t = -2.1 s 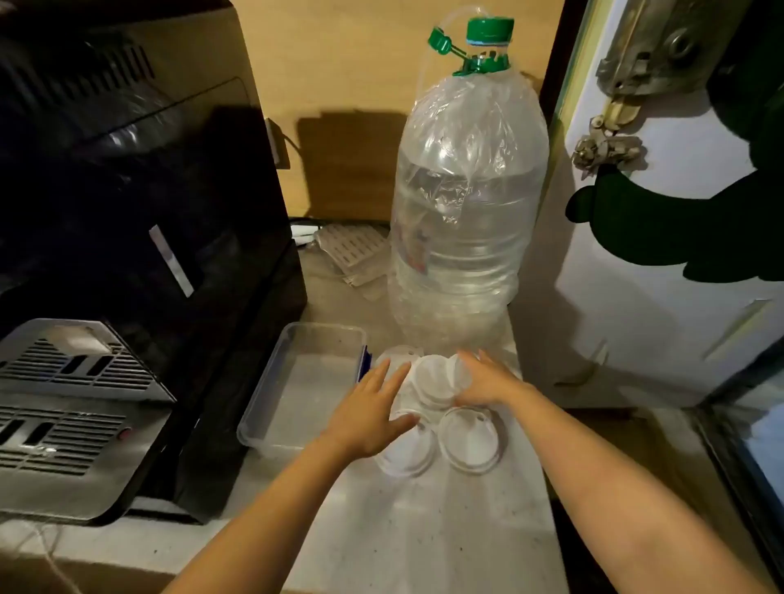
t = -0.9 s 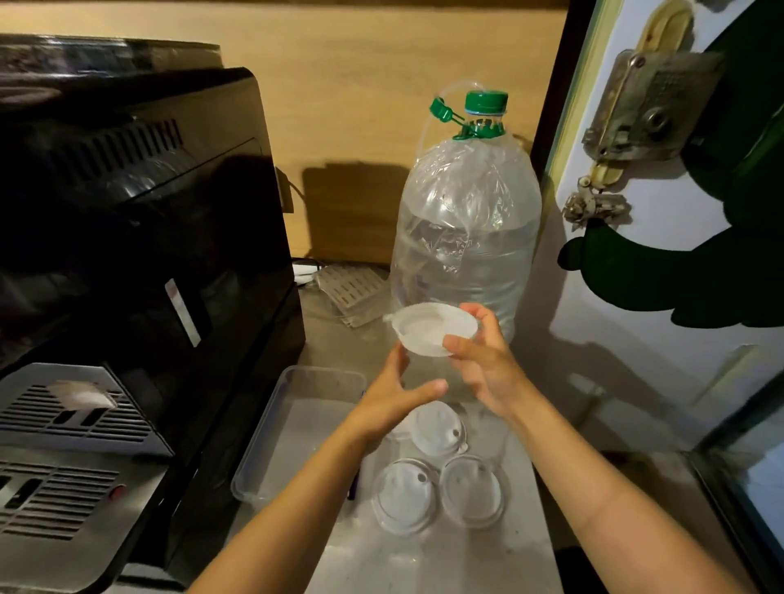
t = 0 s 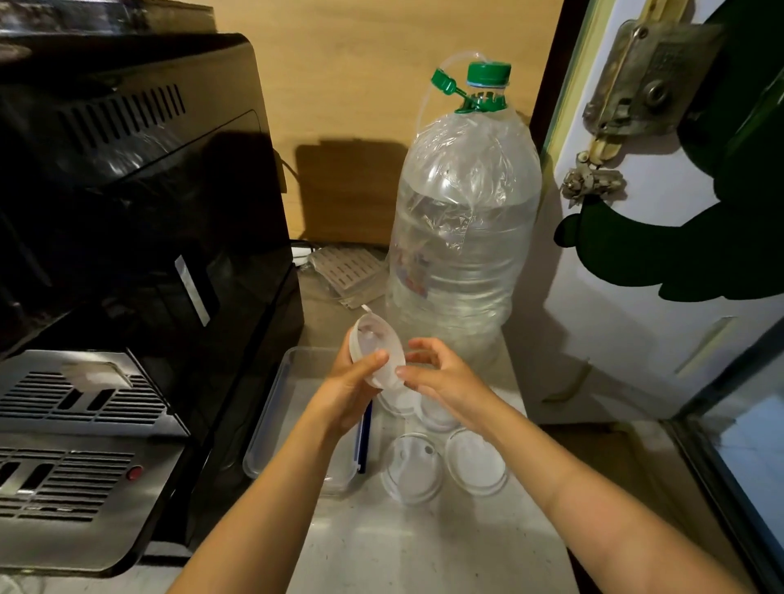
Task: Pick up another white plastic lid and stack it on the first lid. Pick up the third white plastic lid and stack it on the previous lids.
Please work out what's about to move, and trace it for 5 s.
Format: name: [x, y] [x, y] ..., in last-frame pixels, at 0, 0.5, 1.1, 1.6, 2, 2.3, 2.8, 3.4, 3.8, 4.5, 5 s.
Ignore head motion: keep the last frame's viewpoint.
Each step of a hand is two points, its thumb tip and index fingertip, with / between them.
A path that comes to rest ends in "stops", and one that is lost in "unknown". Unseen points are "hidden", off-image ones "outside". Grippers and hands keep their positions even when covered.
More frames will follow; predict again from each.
white plastic lid: [377, 350] [371, 376] [370, 385] [380, 380] [391, 386] [382, 380] [380, 362] [383, 359] [392, 369] [361, 376] [334, 379]
white plastic lid: [477, 461] [473, 459] [468, 463] [457, 356] [402, 339] [396, 340] [398, 355] [394, 358] [399, 368] [365, 375] [337, 378]
left hand: [399, 356]/[391, 327] [383, 387]/[379, 351] [352, 357]/[380, 363] [363, 349]/[388, 354] [365, 326]/[408, 336] [364, 325]/[408, 328] [391, 343]/[416, 340] [395, 349]/[417, 338] [393, 366]/[415, 346] [361, 377]/[373, 355] [335, 386]/[347, 360]
right hand: [393, 369]/[402, 342] [452, 481]/[468, 423] [454, 485]/[454, 421] [435, 374]/[450, 316] [405, 376]/[427, 317] [399, 384]/[410, 302] [396, 395]/[392, 309] [393, 392]/[393, 304] [400, 399]/[391, 310] [428, 404]/[430, 344] [422, 430]/[424, 380]

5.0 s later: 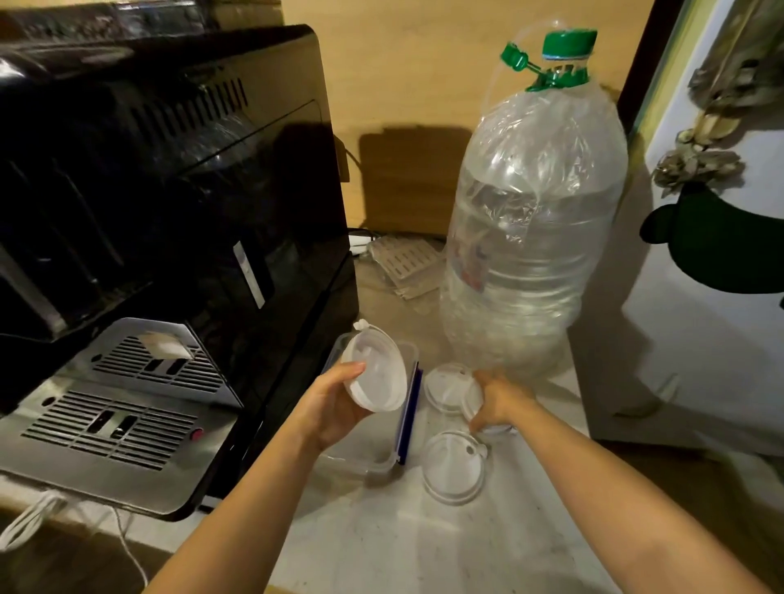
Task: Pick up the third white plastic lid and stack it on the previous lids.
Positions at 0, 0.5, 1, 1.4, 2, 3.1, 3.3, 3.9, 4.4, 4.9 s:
white plastic lid: [374, 370] [402, 366] [448, 357] hidden hidden hidden hidden hidden hidden hidden
white plastic lid: [376, 369] [405, 365] [450, 356] hidden hidden hidden hidden hidden hidden hidden
white plastic lid: [485, 405] [497, 340] [483, 313] [451, 329] [441, 328] [376, 345] [363, 350] [361, 355] [395, 361] [449, 374]
white plastic lid: [448, 387] [448, 387] [448, 387] [448, 387] [448, 387] [447, 387] [445, 390] [446, 387] [446, 328] [456, 309]
left hand: [372, 378]/[391, 352] [402, 366]/[418, 342] [443, 333]/[464, 322] [439, 327]/[460, 316] [448, 340]/[454, 311] [368, 349]/[382, 323] [356, 352]/[370, 328] [362, 357]/[367, 335] [398, 345]/[397, 337] [429, 337]/[455, 334]
right hand: [467, 430]/[473, 379] [474, 353]/[490, 294] [472, 339]/[510, 302] [439, 360]/[477, 301] [420, 356]/[448, 323] [425, 406]/[447, 358] [423, 414]/[446, 365] [432, 405]/[443, 366] [434, 328]/[438, 291] [474, 328]/[458, 260]

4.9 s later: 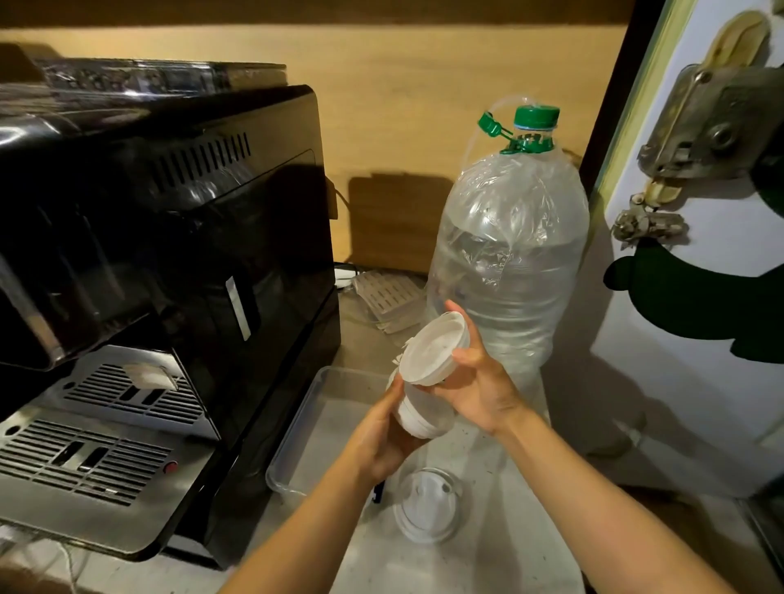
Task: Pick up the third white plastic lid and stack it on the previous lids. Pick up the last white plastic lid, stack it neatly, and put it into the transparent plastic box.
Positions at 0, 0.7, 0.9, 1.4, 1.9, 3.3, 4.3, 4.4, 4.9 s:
white plastic lid: [434, 348] [400, 375] [398, 377] [396, 394] [382, 416] [363, 421] [377, 401] [374, 401] hidden
white plastic lid: [428, 505] [428, 505] [428, 505] [428, 505] [428, 505] [438, 406] [394, 361] [391, 365] [381, 379]
left hand: [408, 373]/[433, 371] [378, 376]/[408, 354] [383, 380]/[410, 357] [390, 397]/[412, 372] [374, 414]/[396, 394] [355, 419]/[374, 393] [368, 374]/[394, 355] stops
right hand: [450, 367]/[437, 302] [406, 419]/[411, 339] [400, 415]/[408, 333] [393, 431]/[404, 346] [386, 451]/[403, 367] [432, 430]/[420, 366] [380, 386]/[423, 345] [379, 392]/[420, 347] [364, 411]/[402, 341]

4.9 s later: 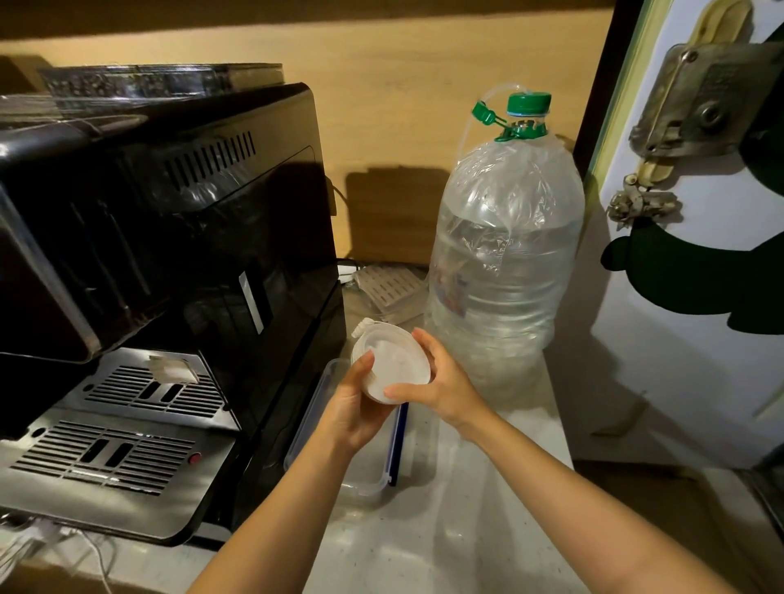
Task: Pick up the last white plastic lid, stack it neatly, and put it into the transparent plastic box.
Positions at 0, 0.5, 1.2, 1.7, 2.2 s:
white plastic lid: [393, 363] [387, 369] [361, 375] [353, 412] [362, 423]
left hand: [384, 357]/[404, 340] [385, 366]/[400, 347] [384, 400]/[351, 350] [370, 439]/[349, 388] [375, 454]/[352, 395]
right hand: [378, 394]/[410, 328] [374, 402]/[398, 330] [348, 368]/[354, 340] [351, 432]/[353, 390] [356, 442]/[369, 409]

